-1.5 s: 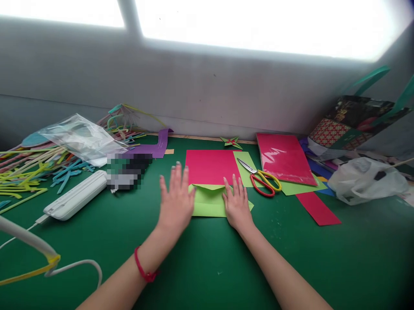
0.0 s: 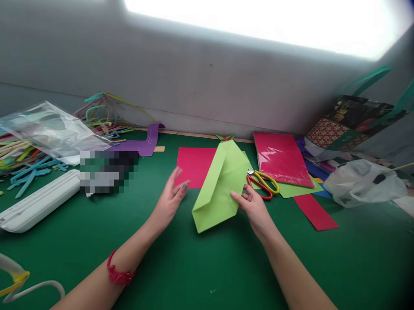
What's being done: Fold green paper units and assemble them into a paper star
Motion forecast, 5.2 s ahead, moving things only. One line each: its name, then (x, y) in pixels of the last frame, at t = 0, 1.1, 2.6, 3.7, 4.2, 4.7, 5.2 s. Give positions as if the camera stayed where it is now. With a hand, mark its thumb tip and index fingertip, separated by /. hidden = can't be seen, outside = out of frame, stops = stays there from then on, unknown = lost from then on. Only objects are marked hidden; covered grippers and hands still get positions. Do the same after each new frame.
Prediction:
folded light green paper: (222, 187) (206, 206) stops
left hand: (188, 186)/(180, 167) (203, 208)/(207, 189) (196, 227)/(210, 224) (194, 211)/(196, 210) (193, 208)/(191, 210) (192, 220)/(197, 221) (187, 223)/(193, 227)
right hand: (233, 191)/(233, 185) (210, 211)/(205, 193) (217, 210)/(208, 195) (221, 211)/(224, 217) (221, 209)/(227, 211) (220, 222)/(220, 221) (222, 224)/(218, 219)

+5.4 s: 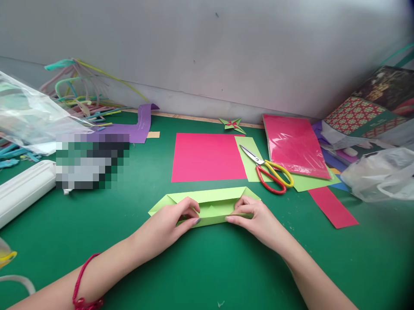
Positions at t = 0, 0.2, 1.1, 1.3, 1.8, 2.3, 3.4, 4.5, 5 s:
left hand: (196, 218)/(198, 216) (196, 211)/(197, 208) (194, 209)/(191, 213) (194, 207)/(192, 212) (199, 217)/(210, 208) unknown
right hand: (228, 217)/(230, 221) (227, 209)/(236, 218) (225, 206)/(237, 209) (224, 205)/(237, 208) (225, 205)/(236, 208) (225, 205)/(236, 209) (246, 213)/(248, 222) (227, 207)/(231, 217) (226, 207)/(228, 215)

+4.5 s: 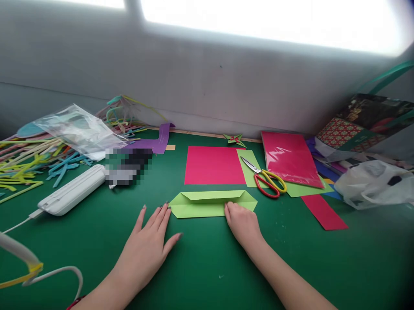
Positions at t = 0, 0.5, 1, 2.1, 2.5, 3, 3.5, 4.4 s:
folded light green paper: (211, 205) (213, 205) (212, 204) (214, 204) (212, 204) (215, 203) (216, 201) (216, 192)
left hand: (179, 237)/(176, 213) (216, 203)/(218, 189) (216, 206)/(218, 190) (225, 215)/(224, 196) (223, 217)/(224, 196) (218, 216)/(222, 204) (206, 197)/(209, 195) (213, 193)/(207, 196)
right hand: (228, 205)/(232, 214) (228, 205)/(229, 212) (218, 189)/(219, 195) (241, 187)/(242, 191) (235, 197)/(235, 196) (239, 212)/(228, 206) (231, 197)/(229, 195) (238, 185)/(234, 197)

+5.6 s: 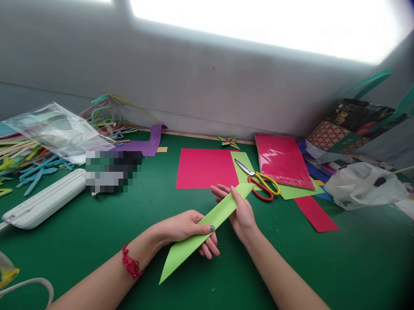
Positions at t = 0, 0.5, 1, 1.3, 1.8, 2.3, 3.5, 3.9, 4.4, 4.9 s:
folded light green paper: (208, 224) (203, 212) (207, 218) (206, 222) (207, 222) (204, 226) (269, 183) (224, 225) (200, 184) (197, 185)
left hand: (215, 226)/(216, 243) (210, 213)/(212, 227) (213, 218)/(215, 235) (213, 224)/(213, 241) (215, 225)/(220, 236) (215, 223)/(219, 235) (207, 219)/(215, 231) (198, 189)/(219, 202) (185, 181)/(193, 170) (194, 178)/(201, 167)
right hand: (233, 186)/(219, 185) (266, 176)/(245, 171) (220, 194)/(201, 198) (260, 179)/(246, 176) (216, 197)/(201, 197) (208, 204)/(193, 204) (271, 178)/(263, 169) (213, 221)/(208, 213) (208, 204)/(201, 196) (213, 182)/(203, 195)

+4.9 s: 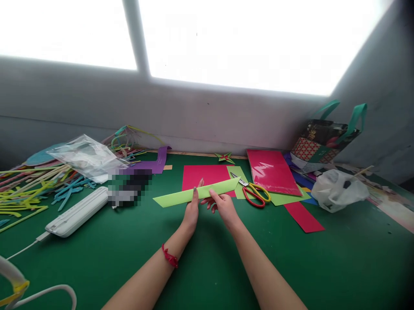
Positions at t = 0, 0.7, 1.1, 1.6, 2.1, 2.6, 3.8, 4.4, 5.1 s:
folded light green paper: (199, 193) (205, 191) (212, 188) (228, 185) (209, 191) (207, 189) (214, 189) (214, 185) (223, 215)
left hand: (196, 187)/(201, 179) (210, 188)/(216, 182) (199, 183)/(207, 176) (184, 181)/(197, 174) (205, 187)/(211, 179) (203, 186)/(210, 179) (193, 183)/(196, 176) (189, 183)/(190, 177) (209, 192)/(217, 199)
right hand: (211, 190)/(204, 201) (211, 192)/(211, 201) (216, 190)/(213, 199) (232, 187)/(228, 197) (213, 191)/(206, 187) (237, 185)/(230, 176) (237, 186)/(229, 180) (257, 187)/(246, 186) (232, 187)/(229, 187)

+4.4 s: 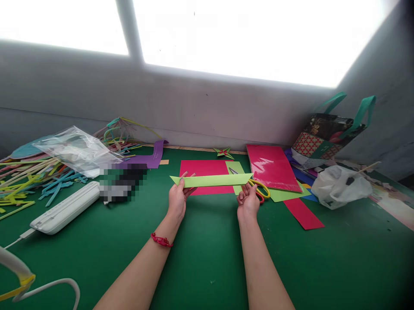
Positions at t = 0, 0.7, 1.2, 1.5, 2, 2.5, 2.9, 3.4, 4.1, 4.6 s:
folded light green paper: (212, 181) (221, 212) (213, 216) (210, 213) (222, 198) (232, 181) (210, 206) (207, 204) (202, 212) (202, 213)
left hand: (185, 179)/(187, 172) (206, 188)/(215, 195) (211, 206)/(212, 209) (208, 200)/(208, 204) (192, 181)/(198, 182) (193, 184)/(197, 187) (207, 199)/(210, 198) (206, 197)/(207, 195) (203, 194)/(208, 198) (206, 199)/(209, 202)
right hand: (257, 183)/(245, 182) (231, 183)/(227, 183) (219, 186)/(217, 192) (216, 194)/(214, 198) (226, 194)/(223, 189) (230, 187)/(229, 190) (217, 191)/(220, 198) (212, 195)/(209, 191) (218, 195)/(211, 190) (218, 194)/(212, 187)

